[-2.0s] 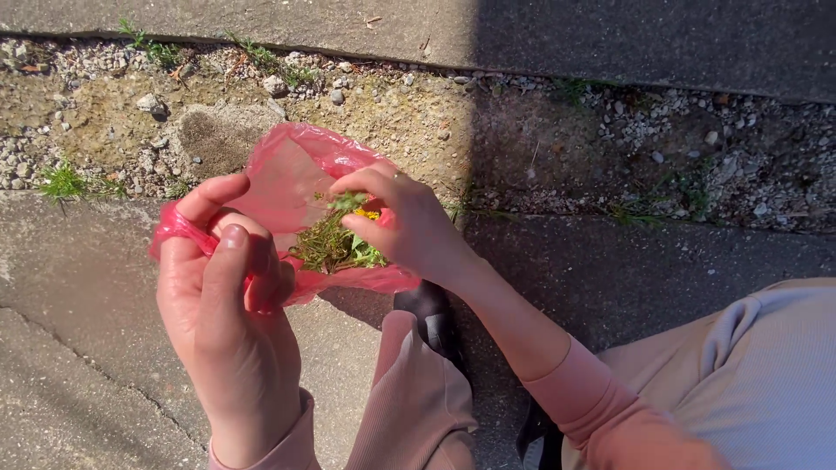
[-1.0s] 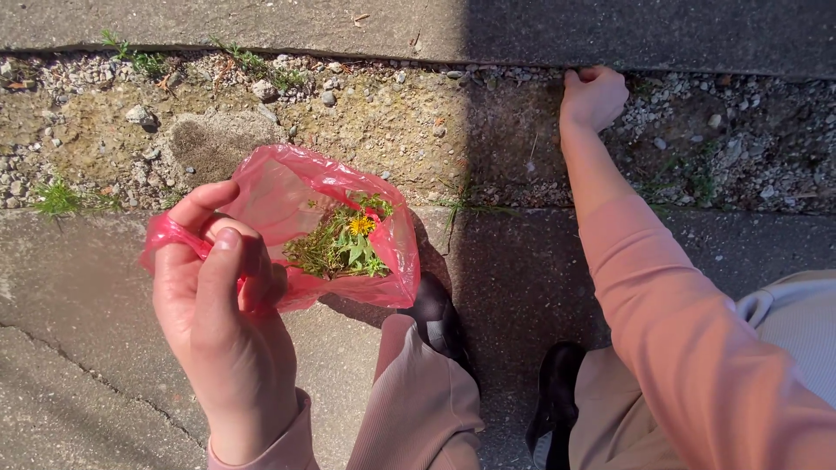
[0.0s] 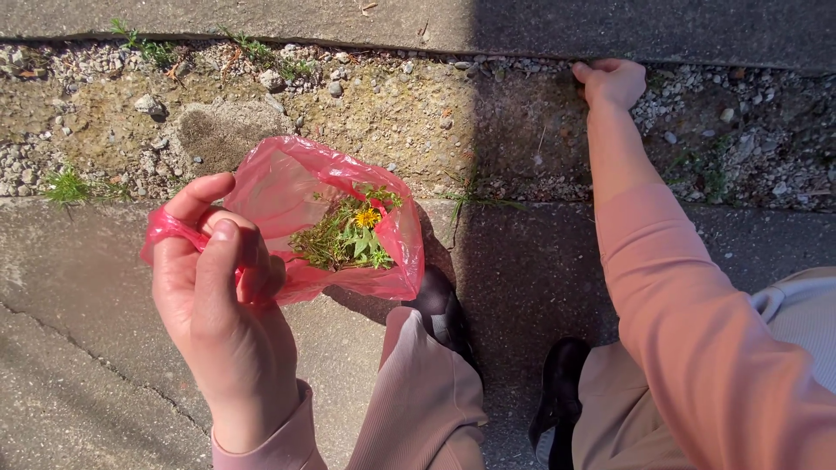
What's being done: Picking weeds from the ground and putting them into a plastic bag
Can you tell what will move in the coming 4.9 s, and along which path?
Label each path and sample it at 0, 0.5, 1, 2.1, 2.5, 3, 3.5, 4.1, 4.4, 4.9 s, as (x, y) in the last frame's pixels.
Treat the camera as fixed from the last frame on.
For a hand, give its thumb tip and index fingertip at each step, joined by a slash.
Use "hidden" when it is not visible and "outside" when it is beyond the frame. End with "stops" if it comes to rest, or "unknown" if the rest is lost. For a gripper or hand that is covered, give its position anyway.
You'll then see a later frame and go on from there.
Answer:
pink plastic bag: (324, 219) (318, 220) (327, 207) (328, 214) (330, 221) (318, 220) (317, 230) (318, 234) (316, 234) (315, 246)
small leafy weed sprig: (381, 196) (377, 195) (389, 172) hidden hidden hidden hidden hidden hidden hidden
small dark green weed: (583, 89) (589, 77) (348, 219) hidden hidden hidden hidden hidden hidden hidden
thin grass tuft: (469, 195) (469, 195) (469, 195) (469, 195) (469, 195) (459, 172) (447, 198) (450, 196) (456, 196) (388, 217)
left hand: (225, 221)/(220, 185) (222, 220)/(219, 183) (235, 220)/(233, 177) (249, 204)/(245, 170) (250, 209)/(246, 177) (229, 214)/(227, 183) (230, 225)/(225, 194) (241, 224)/(234, 194) (242, 225)/(237, 195) (236, 242)/(234, 210)
right hand: (576, 64)/(590, 68) (602, 61)/(604, 61) (351, 227)/(337, 218) (493, 196)/(489, 199) (471, 219)/(452, 200) (469, 178)/(471, 177) (478, 189)/(461, 178) (483, 185)/(480, 184) (487, 191)/(491, 189) (484, 185)/(518, 189)

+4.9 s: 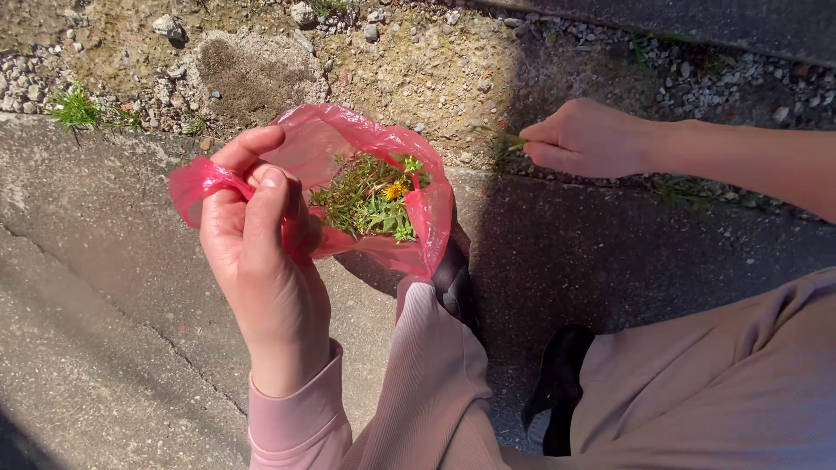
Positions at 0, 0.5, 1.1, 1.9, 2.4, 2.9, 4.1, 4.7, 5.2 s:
pink plastic bag: (355, 191) (402, 163) (670, 90) (586, 114) (563, 102) (550, 100) (559, 111) (544, 121) (402, 147)
thin grass tuft: (509, 140) (344, 193) hidden hidden hidden hidden hidden hidden hidden
green grass clump: (677, 193) (677, 193) (677, 193) (676, 209) (699, 206) (814, 158) (681, 183) outside (393, 156)
left hand: (272, 173)/(271, 138) (311, 236)/(302, 157) (585, 146)/(532, 27) (528, 144)/(537, 106) (486, 134)/(492, 99) (460, 135)/(465, 104) (484, 127)/(491, 100) (461, 139)/(466, 110) (315, 261)/(329, 183)
right hand: (523, 155)/(559, 164) (338, 197)/(348, 179) (651, 180)/(694, 197) (660, 187)/(668, 180) (658, 184)/(668, 185) (731, 160)/(757, 172) (661, 187)/(684, 197) (761, 69)/(797, 98) (393, 139)/(428, 147)

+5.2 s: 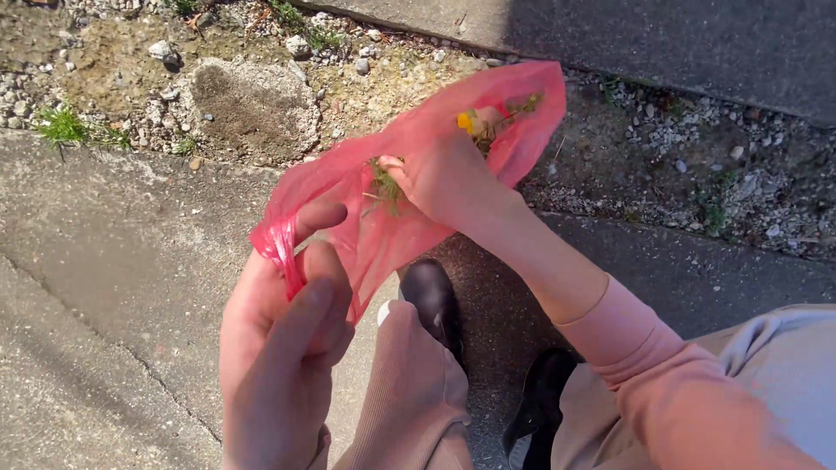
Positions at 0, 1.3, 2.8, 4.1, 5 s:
pink plastic bag: (398, 183) (180, 338) (158, 331) (186, 316) (193, 318)
long leafy weed stem: (287, 16) (287, 16) (374, 34) hidden hidden
left hand: (321, 281)/(333, 212) (118, 379)/(104, 339) (107, 349)/(96, 314) (114, 360)/(114, 305) (129, 343)/(133, 297)
right hand: (385, 168)/(417, 176) (324, 50)/(326, 28) (378, 70)/(381, 69) (511, 188)/(487, 184) (477, 200)/(499, 196)

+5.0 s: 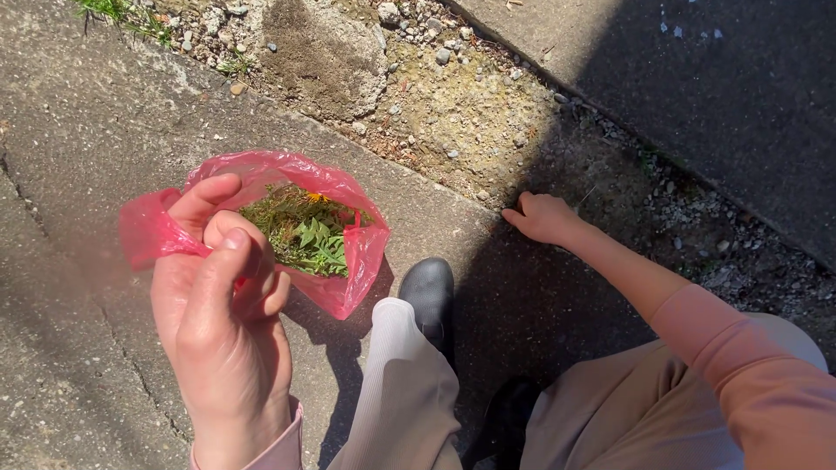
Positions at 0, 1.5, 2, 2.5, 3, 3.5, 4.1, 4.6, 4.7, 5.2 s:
pink plastic bag: (294, 228) (264, 213) (273, 223) (288, 221) (287, 222) (245, 229) (204, 242) (229, 230) (241, 228) (272, 238)
dry weed bits with roots: hidden hidden hidden hidden (510, 215) (368, 195) hidden hidden hidden hidden
left hand: (236, 231)/(230, 186) (181, 257)/(183, 176) (183, 244)/(187, 178) (220, 231)/(219, 174) (236, 223)/(232, 173) (235, 237)/(231, 185) (165, 258)/(165, 212) (189, 239)/(186, 192) (199, 240)/(196, 193) (234, 239)/(227, 192)
right hand: (504, 214)/(522, 217) (317, 207)/(328, 184) (506, 206)/(522, 208) (494, 209)/(502, 212) (508, 200)/(510, 203) (366, 207)/(371, 212) (501, 204)/(508, 201) (491, 209)/(488, 206) (493, 211)/(489, 208) (490, 209)/(491, 213)

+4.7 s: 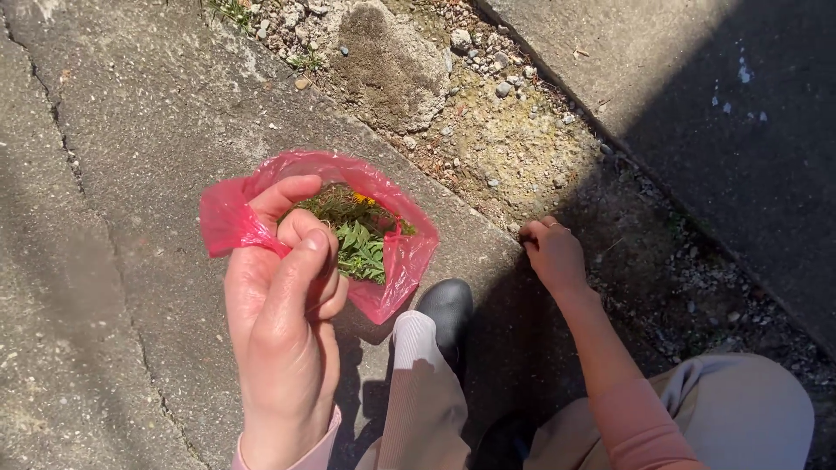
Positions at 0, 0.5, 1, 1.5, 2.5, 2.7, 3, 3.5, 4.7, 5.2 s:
pink plastic bag: (350, 228) (374, 242) (388, 233) (383, 234) (354, 235) (353, 236) (354, 237) (354, 240) (339, 238) (350, 235)
dry weed bits with roots: hidden hidden (543, 233) (540, 190) (458, 167) (446, 164) (429, 160) (577, 191) (403, 149) (418, 210)
left hand: (316, 234)/(311, 187) (347, 239)/(338, 190) (362, 220)/(353, 178) (357, 218)/(349, 179) (321, 227)/(313, 187) (323, 231)/(315, 188) (325, 225)/(317, 186) (328, 229)/(322, 189) (304, 234)/(296, 196) (278, 248)/(265, 192)
right hand: (526, 243)/(522, 238) (524, 240)/(525, 244) (548, 231)/(548, 226) (550, 199)/(550, 201) (405, 156)/(410, 158) (408, 157)/(414, 161) (435, 167)/(435, 162) (588, 191)/(582, 178) (405, 148)/(410, 151) (443, 221)/(429, 223)

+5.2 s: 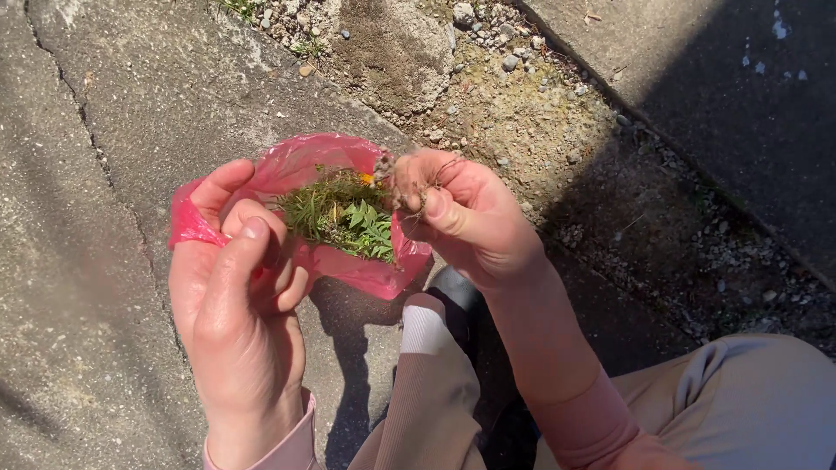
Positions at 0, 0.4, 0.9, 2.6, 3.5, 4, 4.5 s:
pink plastic bag: (333, 211) (371, 222) (442, 205) (443, 164) (540, 177) stops
left hand: (258, 223)/(249, 172) (241, 289)/(259, 188) (318, 234)/(335, 139) (283, 167)/(314, 108) (474, 167)/(472, 102) (471, 158)/(470, 99) (473, 157)/(470, 100)
right hand: (425, 194)/(417, 198) (361, 203)/(357, 192) (546, 253)/(569, 234) (689, 176)/(694, 195) (695, 193)/(693, 196) (690, 177)/(701, 192) (696, 173)/(697, 186)

